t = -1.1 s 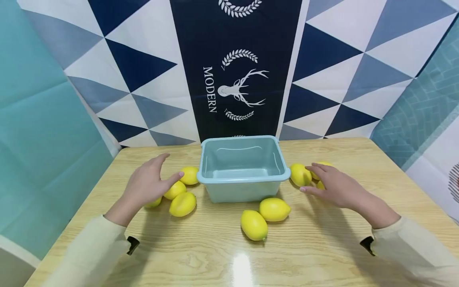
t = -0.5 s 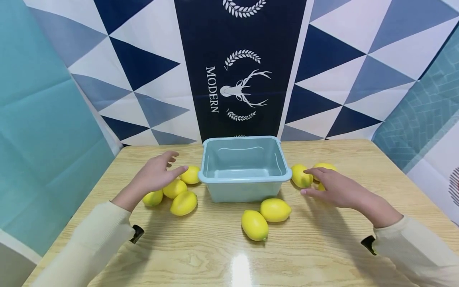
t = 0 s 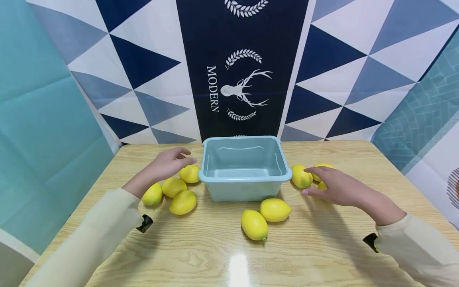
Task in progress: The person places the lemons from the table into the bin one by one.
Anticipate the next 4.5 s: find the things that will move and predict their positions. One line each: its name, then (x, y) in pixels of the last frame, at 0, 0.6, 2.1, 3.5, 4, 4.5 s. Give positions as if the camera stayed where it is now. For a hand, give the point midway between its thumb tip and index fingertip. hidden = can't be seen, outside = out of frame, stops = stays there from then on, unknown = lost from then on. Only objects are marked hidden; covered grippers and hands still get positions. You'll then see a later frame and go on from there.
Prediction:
left hand: (199, 156) (208, 155) (213, 159) stops
right hand: (310, 183) (320, 184) (328, 184) (333, 193) (329, 198) (329, 202)

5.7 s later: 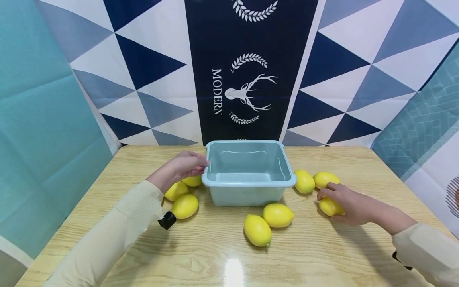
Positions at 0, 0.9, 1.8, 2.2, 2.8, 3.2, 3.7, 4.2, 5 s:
yellow lemon: (332, 206) (328, 198) (326, 184) (325, 178) (321, 168) (318, 159) (310, 153) (295, 148) (272, 145)
right hand: (333, 210) (331, 203) (328, 190) (328, 184) (324, 175) (321, 168) (314, 161) (299, 156) (278, 152)

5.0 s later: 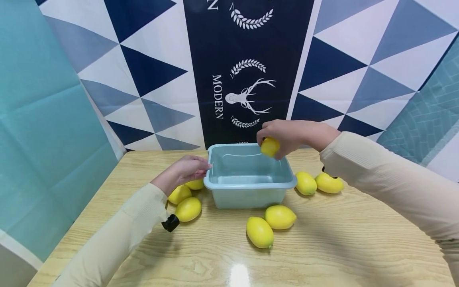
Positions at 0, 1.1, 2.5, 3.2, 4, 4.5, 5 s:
yellow lemon: (271, 147) (244, 155) (243, 165) (246, 167) (244, 179) stops
right hand: (277, 154) (250, 160) (245, 169) (249, 172) (251, 170) (261, 163) (276, 163)

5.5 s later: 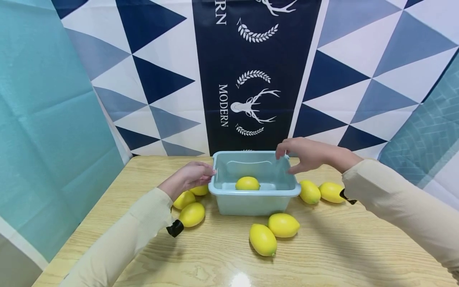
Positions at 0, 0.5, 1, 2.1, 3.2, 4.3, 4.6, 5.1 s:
right hand: (290, 166) (305, 165) (316, 174) (330, 191) (331, 195) (330, 195) (331, 196) (334, 195)

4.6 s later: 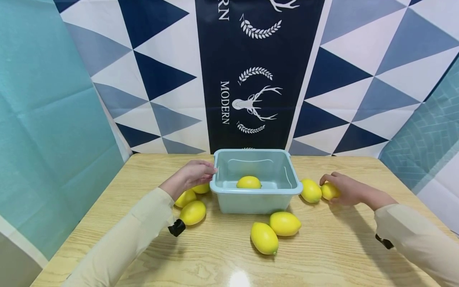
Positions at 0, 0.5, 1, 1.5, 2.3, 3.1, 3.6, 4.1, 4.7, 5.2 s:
yellow lemon: (333, 191) (334, 190) (335, 187) (335, 186) (333, 183) (329, 178) (323, 173) (319, 167) (308, 159) (300, 156)
right hand: (332, 194) (336, 193) (337, 192) (338, 189) (336, 187) (332, 183) (326, 178) (323, 172) (312, 165) (305, 161)

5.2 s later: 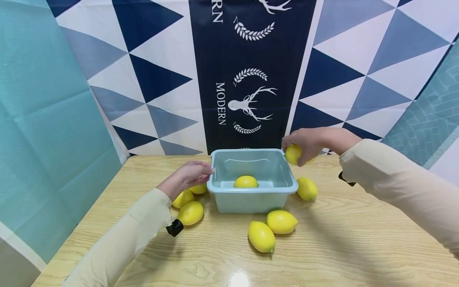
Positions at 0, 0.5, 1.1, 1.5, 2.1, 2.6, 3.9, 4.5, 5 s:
yellow lemon: (295, 155) (291, 151) (277, 150) (270, 152) (265, 164) (263, 181) stops
right hand: (300, 160) (291, 157) (278, 154) (271, 157) (266, 168) (268, 167) (292, 153) (308, 169) (310, 180)

